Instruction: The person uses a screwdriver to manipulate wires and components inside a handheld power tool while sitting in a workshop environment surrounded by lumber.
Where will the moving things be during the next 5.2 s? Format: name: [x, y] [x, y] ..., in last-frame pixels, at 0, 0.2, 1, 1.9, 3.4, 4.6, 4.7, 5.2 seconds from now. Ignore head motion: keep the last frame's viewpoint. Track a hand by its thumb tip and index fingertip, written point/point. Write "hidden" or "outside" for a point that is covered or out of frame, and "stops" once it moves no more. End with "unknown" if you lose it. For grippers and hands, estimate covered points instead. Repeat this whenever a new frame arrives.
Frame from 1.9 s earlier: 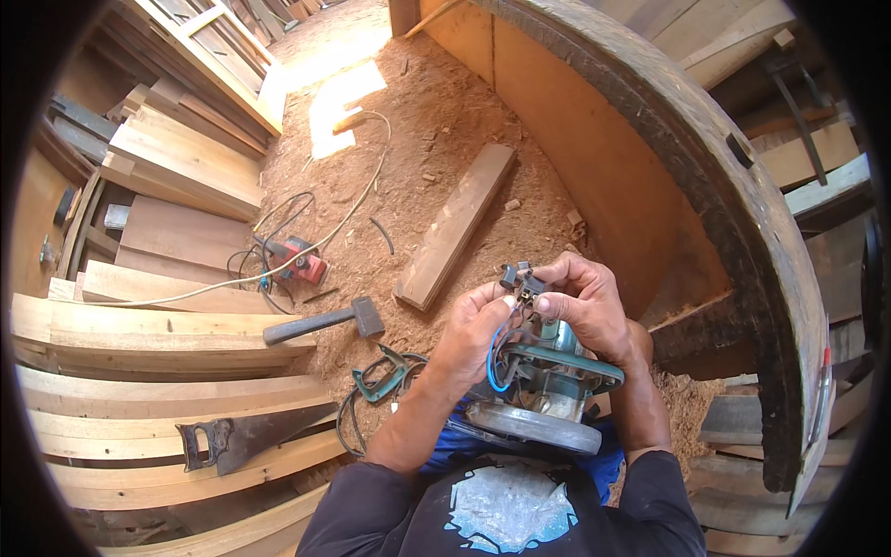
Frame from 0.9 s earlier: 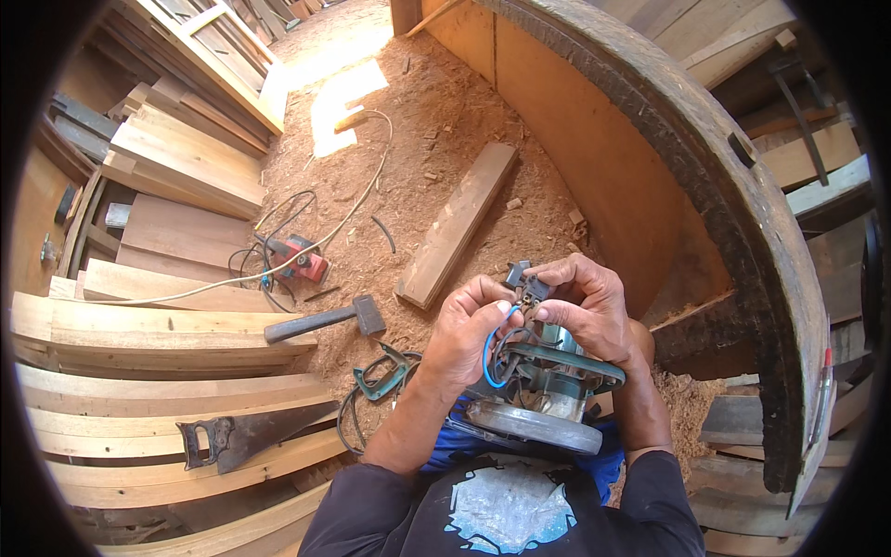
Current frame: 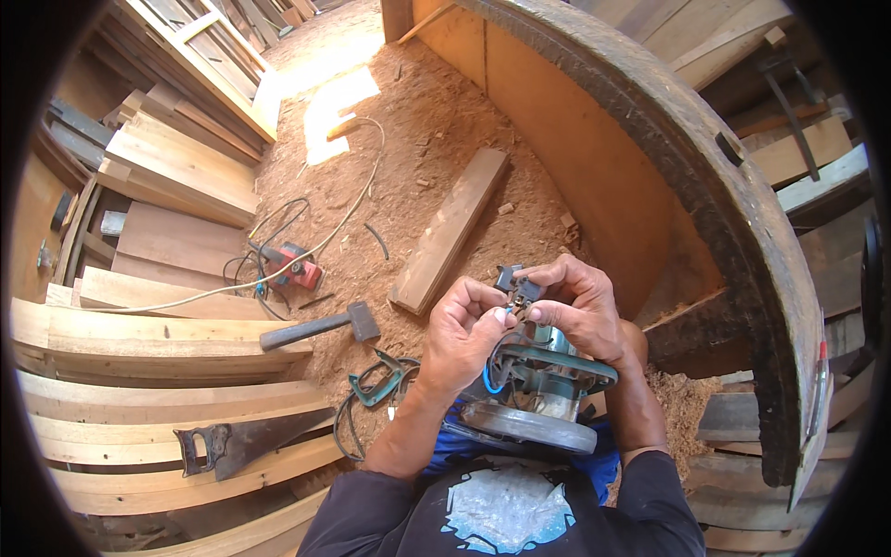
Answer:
left hand: [503, 311]/[502, 301] [499, 312]/[500, 301] [494, 314]/[506, 307] [504, 309]/[507, 307] [509, 303]/[504, 301] [508, 291]/[505, 295] [507, 291]/[503, 295] [513, 286]/[515, 286]
right hand: [531, 311]/[531, 282] [531, 311]/[530, 283] [530, 307]/[526, 275] [532, 308]/[536, 282] [533, 303]/[529, 256] [536, 287]/[524, 267] [535, 287]/[524, 269] [532, 292]/[531, 289]

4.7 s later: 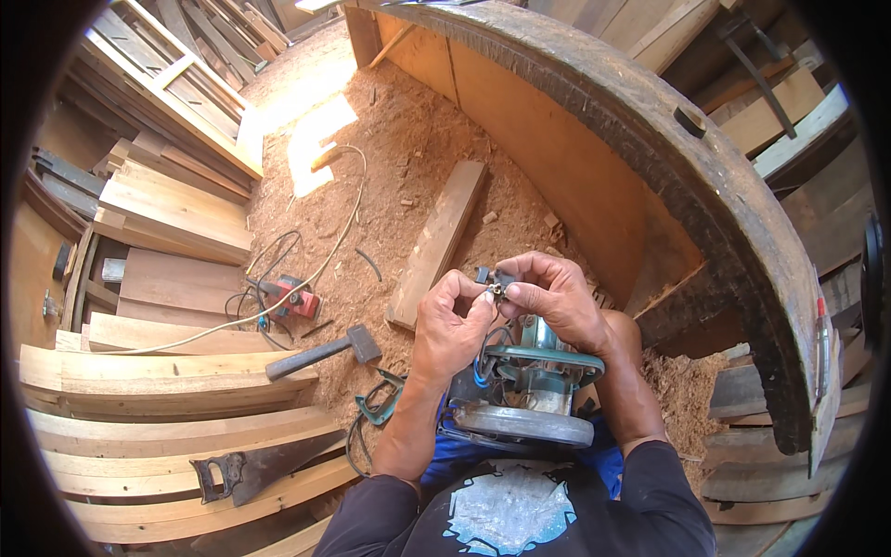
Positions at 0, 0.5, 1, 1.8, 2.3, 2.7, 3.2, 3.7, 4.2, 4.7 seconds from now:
small black trigger switch: [496, 280] [494, 283] [505, 279] [505, 291] [512, 294] [512, 295] [515, 288] [509, 290] [509, 290] [506, 297]
blue wire: [476, 370] [473, 364] [479, 355] [484, 354] [492, 364] [494, 364] [488, 332] [487, 327] [483, 328] [480, 334]
left hand: [486, 297]/[483, 302] [490, 291]/[492, 291] [490, 284]/[493, 284] [489, 294]/[492, 293] [506, 301]/[509, 299] [507, 300]/[513, 297] [496, 297]/[503, 279] [514, 302]/[516, 280] [511, 290]/[515, 282] [511, 300]/[509, 287]
right hand: [510, 289]/[499, 274] [509, 295]/[508, 292] [536, 287]/[526, 273] [556, 310]/[553, 277] [528, 297]/[517, 274] [525, 297]/[526, 284] [537, 298]/[534, 289] [537, 298]/[538, 294] [537, 299]/[535, 297] [534, 317]/[537, 306]

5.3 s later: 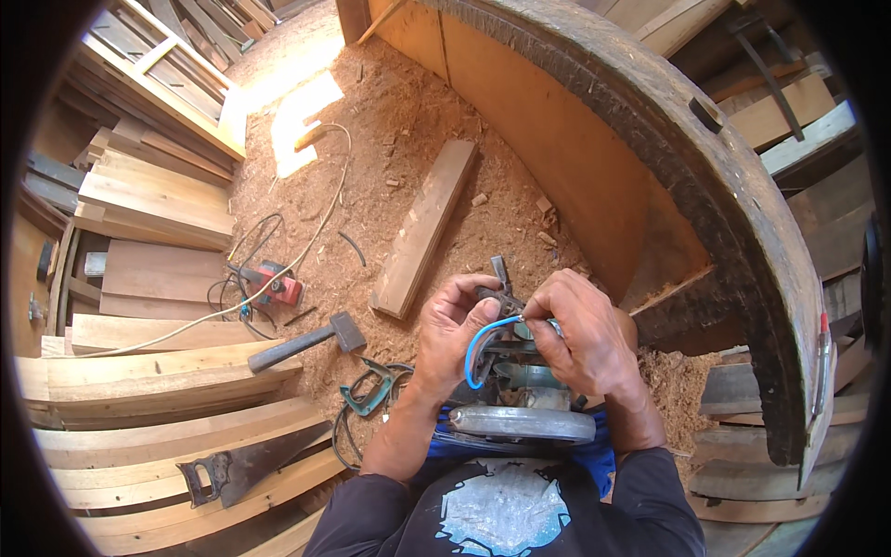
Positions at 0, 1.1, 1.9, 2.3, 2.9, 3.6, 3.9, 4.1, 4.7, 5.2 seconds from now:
blue wire: [473, 340] [461, 361] [466, 352] [464, 352] [463, 350] [462, 347] [463, 345] stops
left hand: [499, 305]/[495, 283] [491, 303]/[475, 281] [481, 300]/[474, 280] [483, 301]/[477, 282] [485, 304]/[478, 286] [497, 316]/[490, 293] [503, 318]/[496, 292] [505, 322]/[498, 293] [505, 319]/[498, 295] [504, 319]/[502, 287]
right hand: [532, 328]/[540, 315] [525, 369]/[525, 357] stops

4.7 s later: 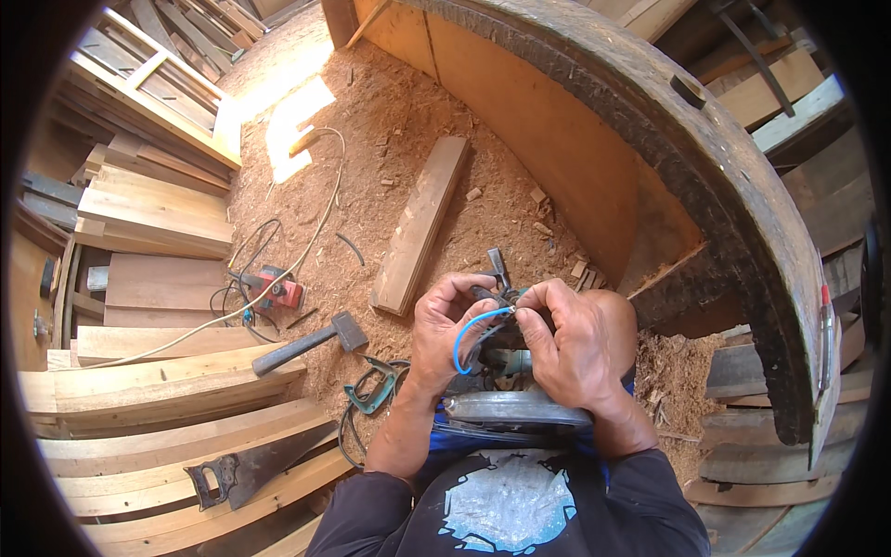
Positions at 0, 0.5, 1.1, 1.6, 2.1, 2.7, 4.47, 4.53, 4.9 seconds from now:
blue wire: [462, 329] [462, 330] [461, 330] [457, 326] [457, 326] [456, 326] [469, 337] [470, 337] [476, 341]
left hand: [498, 306]/[491, 283] [497, 305]/[495, 275] [495, 305]/[495, 269] [490, 296]/[495, 271] [486, 289]/[480, 272] [486, 289]/[483, 272] [496, 300]/[477, 286] [495, 299]/[474, 284] [490, 305]/[470, 285]
right hand: [524, 316]/[529, 307] [521, 312]/[526, 309] [520, 312]/[525, 310] [517, 310]/[517, 301] [513, 304]/[513, 300] [514, 305]/[513, 299] [520, 322]/[501, 303] [512, 325]/[498, 306] [484, 343]/[499, 309]

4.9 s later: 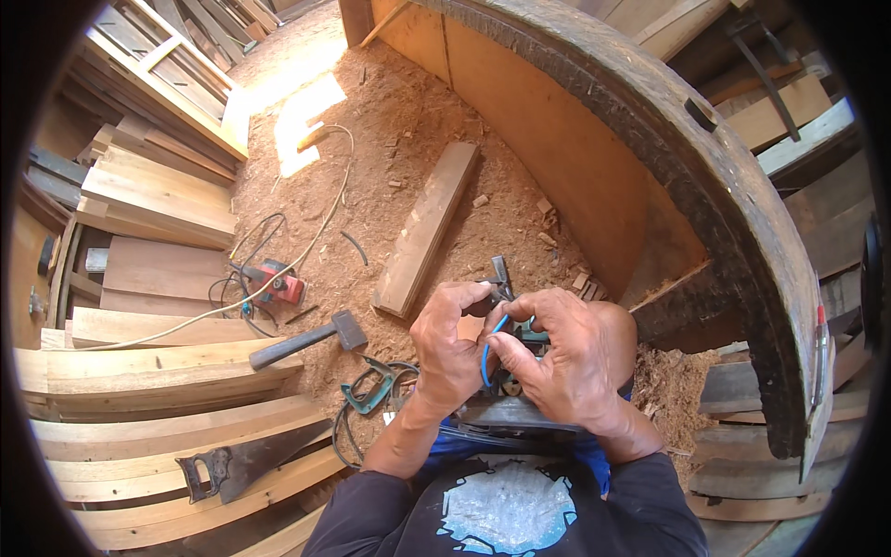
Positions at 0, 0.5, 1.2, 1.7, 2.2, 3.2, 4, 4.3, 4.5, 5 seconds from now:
small black trigger switch: [496, 297] [499, 304] [501, 307] [503, 309] [505, 310] [507, 311] [508, 319] stops
blue wire: [487, 345] [535, 340] [528, 350] [526, 345] [525, 345] [521, 352] [518, 354] [515, 353] [509, 379] [506, 379]
left hand: [500, 311]/[482, 290] [499, 311]/[477, 297] [497, 316]/[477, 298] [501, 319]/[478, 300] [511, 331]/[486, 295] [510, 334]/[500, 284] [506, 340]/[499, 298] stops
right hand: [495, 347]/[512, 315] [521, 353]/[540, 320] [528, 360]/[530, 351] [526, 357]/[530, 354] [528, 357]/[533, 353] [518, 363]/[526, 365] [519, 365]/[526, 373] [515, 364]/[524, 374] [515, 362]/[514, 369] [515, 366]/[516, 367]

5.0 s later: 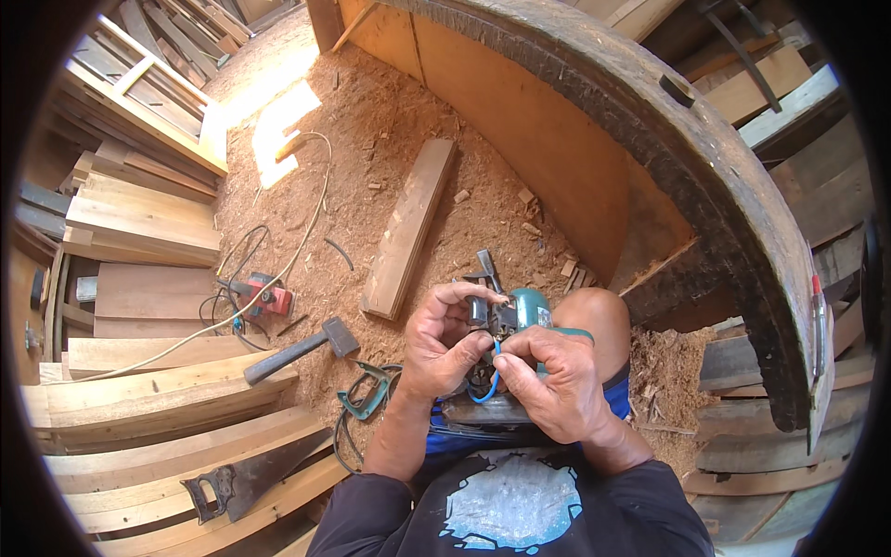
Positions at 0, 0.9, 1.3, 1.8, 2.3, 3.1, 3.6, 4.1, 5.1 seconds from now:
teal electric router: [494, 379] [502, 371] [498, 372] [499, 372] [499, 374] [519, 361] stops
blue wire: [496, 376] [483, 369] [478, 366] [480, 362] [479, 364] [494, 356] stops
left hand: [492, 340]/[481, 291] [479, 336]/[472, 287] [478, 334]/[469, 275] [481, 334]/[468, 274] [480, 335]/[478, 278] [484, 340]/[467, 294] stops
right hand: [503, 361]/[505, 362] [516, 358]/[523, 332] [506, 349]/[504, 318] [504, 347]/[505, 317] [504, 350]/[504, 319] [494, 369]/[507, 366] [498, 366]/[509, 368] [495, 369]/[505, 369] [482, 381]/[503, 376]

